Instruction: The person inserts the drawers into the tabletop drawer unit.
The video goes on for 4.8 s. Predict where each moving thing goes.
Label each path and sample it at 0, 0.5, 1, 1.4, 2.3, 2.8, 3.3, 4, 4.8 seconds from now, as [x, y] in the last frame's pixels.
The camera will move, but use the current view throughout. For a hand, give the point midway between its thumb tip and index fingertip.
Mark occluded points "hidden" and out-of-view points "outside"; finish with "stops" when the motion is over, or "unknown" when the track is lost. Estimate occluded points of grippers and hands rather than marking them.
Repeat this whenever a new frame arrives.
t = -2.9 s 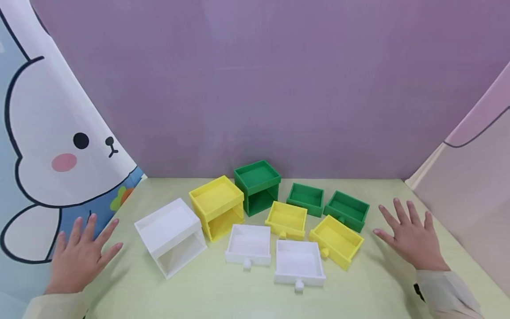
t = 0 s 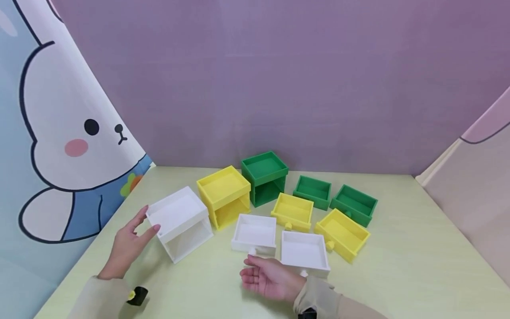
white plastic drawer: [255, 234] [255, 234] [253, 235] [239, 243] [206, 259] [202, 260] [200, 258] stops
right hand: [244, 260] [250, 253] [249, 252] [241, 262] [216, 275] [209, 275] [208, 272] stops

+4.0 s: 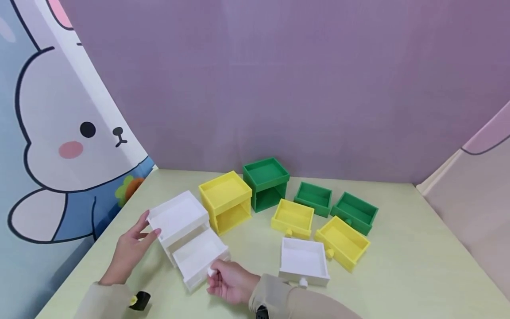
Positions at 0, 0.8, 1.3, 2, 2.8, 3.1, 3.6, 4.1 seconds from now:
white plastic drawer: [201, 259] [199, 260] [197, 255] [196, 252] [193, 252] [195, 250] [192, 246] [190, 245]
right hand: [207, 273] [206, 273] [204, 270] [203, 267] [200, 266] [203, 263] [198, 257] [196, 254]

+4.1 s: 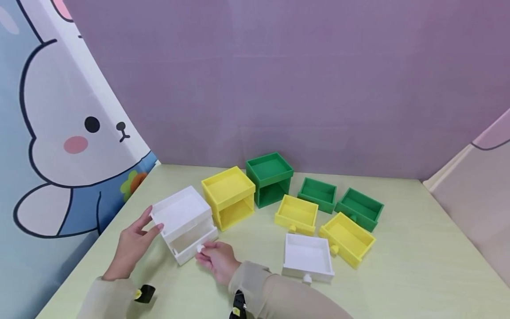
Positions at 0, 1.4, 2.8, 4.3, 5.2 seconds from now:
white plastic drawer: [308, 257] [308, 257] [308, 257] [304, 258] [278, 255]
right hand: [198, 249] [225, 269] [309, 286] [314, 277] [292, 271]

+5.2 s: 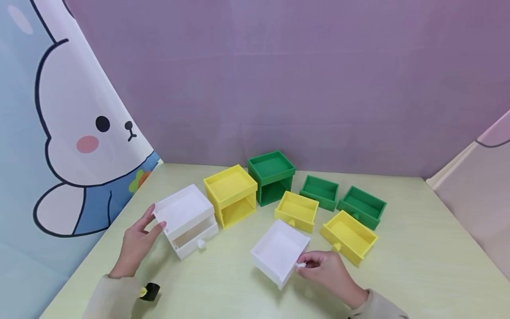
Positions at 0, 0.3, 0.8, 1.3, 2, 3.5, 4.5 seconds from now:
white plastic drawer: [280, 253] [267, 252] [238, 253] [226, 242] [207, 245] [204, 244] [202, 247]
right hand: [294, 269] [280, 265] [252, 265] [236, 255] [216, 256] [211, 254] [210, 254]

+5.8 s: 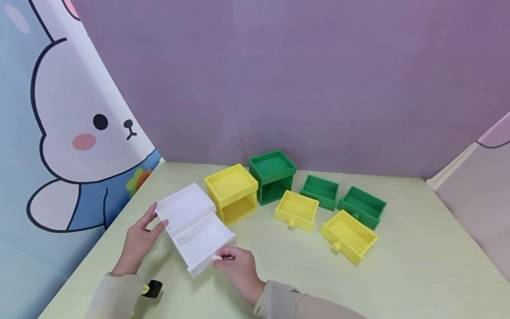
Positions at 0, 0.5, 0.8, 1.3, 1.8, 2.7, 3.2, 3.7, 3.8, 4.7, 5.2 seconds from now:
white plastic drawer: [204, 243] [205, 241] [203, 242] [201, 239] [201, 239] [201, 240] [198, 235] [196, 233] [196, 232] stops
right hand: [211, 261] [212, 259] [211, 258] [207, 252] [209, 253] [209, 252] [204, 244] [199, 241] [198, 240] [195, 235] [233, 229]

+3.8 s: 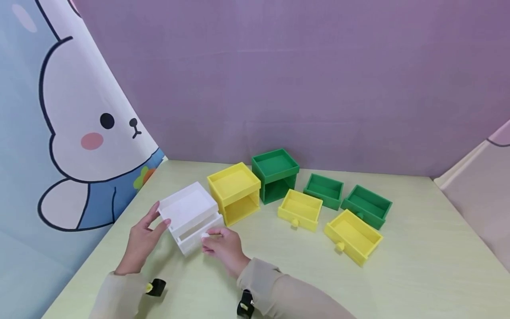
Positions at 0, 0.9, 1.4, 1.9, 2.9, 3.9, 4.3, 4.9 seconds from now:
yellow plastic drawer: [300, 209] [300, 209] [300, 209] [300, 209] [300, 209] [299, 210] [297, 214] [288, 228]
left hand: [162, 210] [161, 210] [165, 204] [207, 179] [212, 188] [214, 188] stops
right hand: [201, 238] [198, 233] [236, 228] [284, 229] [294, 224] [293, 222] [293, 226] [292, 244]

